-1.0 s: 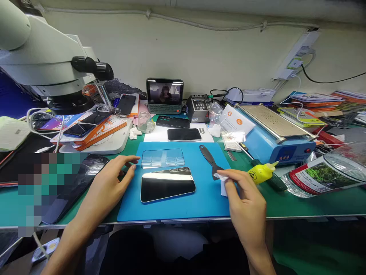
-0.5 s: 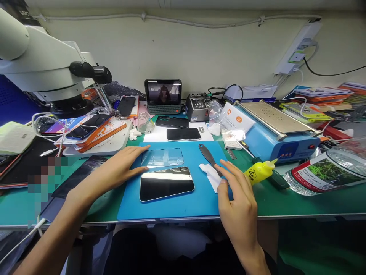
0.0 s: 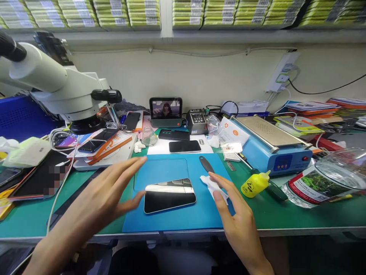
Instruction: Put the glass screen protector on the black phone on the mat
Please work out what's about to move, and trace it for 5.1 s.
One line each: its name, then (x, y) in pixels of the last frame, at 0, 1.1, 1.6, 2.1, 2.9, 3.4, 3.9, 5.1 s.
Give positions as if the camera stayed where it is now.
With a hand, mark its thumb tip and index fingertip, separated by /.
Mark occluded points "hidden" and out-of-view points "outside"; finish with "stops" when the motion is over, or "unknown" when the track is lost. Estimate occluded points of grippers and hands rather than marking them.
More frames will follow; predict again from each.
clear glass screen protector: (161, 176) (181, 224) hidden hidden (169, 196) stops
left hand: (140, 187)/(145, 158) (151, 247)/(139, 214) (135, 241)/outside unknown
right hand: (214, 190)/(209, 173) (216, 221)/(194, 186) unknown

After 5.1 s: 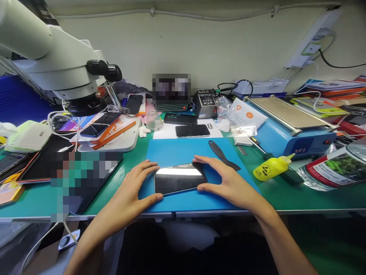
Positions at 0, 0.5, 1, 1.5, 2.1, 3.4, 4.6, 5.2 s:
left hand: (160, 190)/(160, 168) (160, 192)/(161, 168) (159, 192)/(159, 167) (160, 191)/(161, 166) (161, 190)/(159, 163) (164, 191)/(159, 167) (164, 190)/(155, 162) (165, 190)/(159, 166)
right hand: (196, 185)/(194, 156) (197, 187)/(195, 159) (199, 187)/(197, 155) (200, 184)/(199, 152) (198, 183)/(196, 158) (196, 186)/(194, 158) (197, 185)/(197, 152) (198, 177)/(195, 155)

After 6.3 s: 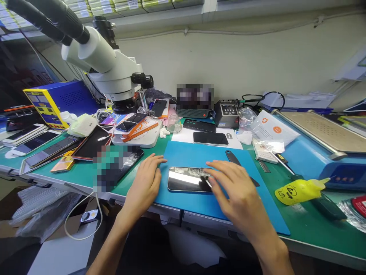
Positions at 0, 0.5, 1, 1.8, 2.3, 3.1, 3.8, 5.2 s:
left hand: (158, 168)/(167, 162) (162, 171)/(169, 165) (164, 172)/(168, 165) (165, 173)/(171, 166) (167, 173)/(171, 167) (168, 174)/(171, 166) (178, 188)/(175, 162) unknown
right hand: (206, 179)/(201, 170) (179, 186)/(178, 177) (207, 190)/(206, 179) (206, 194)/(206, 180) (201, 197)/(203, 180) (209, 188)/(208, 177) (207, 184)/(204, 173) (198, 196)/(204, 176)

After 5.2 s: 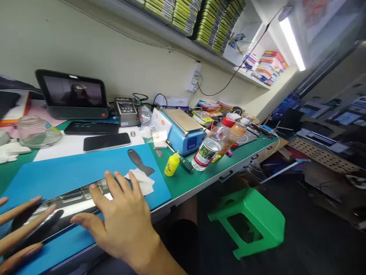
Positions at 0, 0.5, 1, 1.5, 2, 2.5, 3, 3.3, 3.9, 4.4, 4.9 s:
clear glass screen protector: (66, 209) (66, 209) (66, 209) (66, 209) (66, 209) (66, 209) (66, 209) (66, 209) (66, 209) (66, 209) (75, 203)
black phone with silver edges: (66, 210) (66, 210) (66, 210) (66, 210) (66, 210) (66, 210) (66, 210) (66, 210) (66, 210) (66, 210) (74, 203)

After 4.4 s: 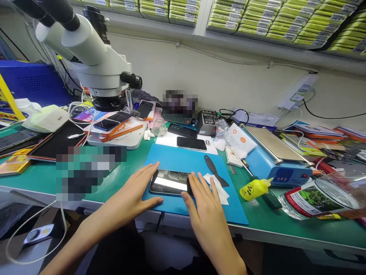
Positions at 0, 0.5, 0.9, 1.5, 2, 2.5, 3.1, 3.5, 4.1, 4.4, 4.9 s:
clear glass screen protector: (172, 183) (174, 184) (173, 180) (172, 180) (174, 183) (178, 185) (179, 185) (172, 188) (169, 194) (176, 190) hidden
black phone with silver edges: (172, 184) (174, 184) (173, 181) (172, 181) (174, 184) (178, 185) (179, 185) (172, 188) (169, 191) (177, 188) (184, 196)
left hand: (158, 193)/(159, 163) (158, 188)/(164, 165) (159, 188)/(161, 159) (159, 188)/(162, 161) (159, 191)/(164, 164) (161, 199)/(169, 174) (163, 200)/(170, 174) (158, 196)/(163, 171) (155, 195)/(156, 176) (159, 192)/(155, 181) (175, 196)/(176, 188)
right hand: (183, 194)/(188, 174) (199, 188)/(197, 172) (200, 188)/(194, 172) (199, 188)/(195, 171) (199, 199)/(199, 174) (201, 198)/(203, 175) (206, 193)/(202, 175) (198, 199)/(196, 181) (194, 200)/(192, 188) (197, 194)/(195, 189) (198, 192)/(194, 188)

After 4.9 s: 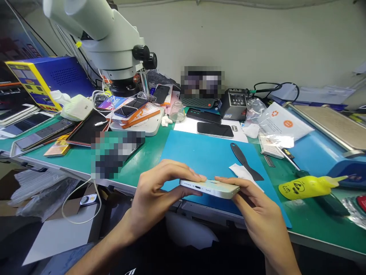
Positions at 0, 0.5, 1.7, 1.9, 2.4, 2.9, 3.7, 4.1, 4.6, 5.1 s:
clear glass screen protector: hidden hidden hidden hidden hidden (189, 171) (200, 176) stops
black phone with silver edges: (209, 188) (251, 200) (233, 194) (230, 192) (204, 179) (189, 171) (200, 177) stops
left hand: (200, 189)/(202, 180) (244, 199)/(253, 191) (237, 205)/(242, 194) (229, 196)/(237, 190) unknown
right hand: (226, 186)/(220, 180) (228, 188)/(219, 183) (230, 185)/(223, 178) (230, 185)/(222, 178) (227, 188)/(225, 173) (242, 187)/(232, 171) (253, 186)/(246, 178) (251, 187)/(244, 181) stops

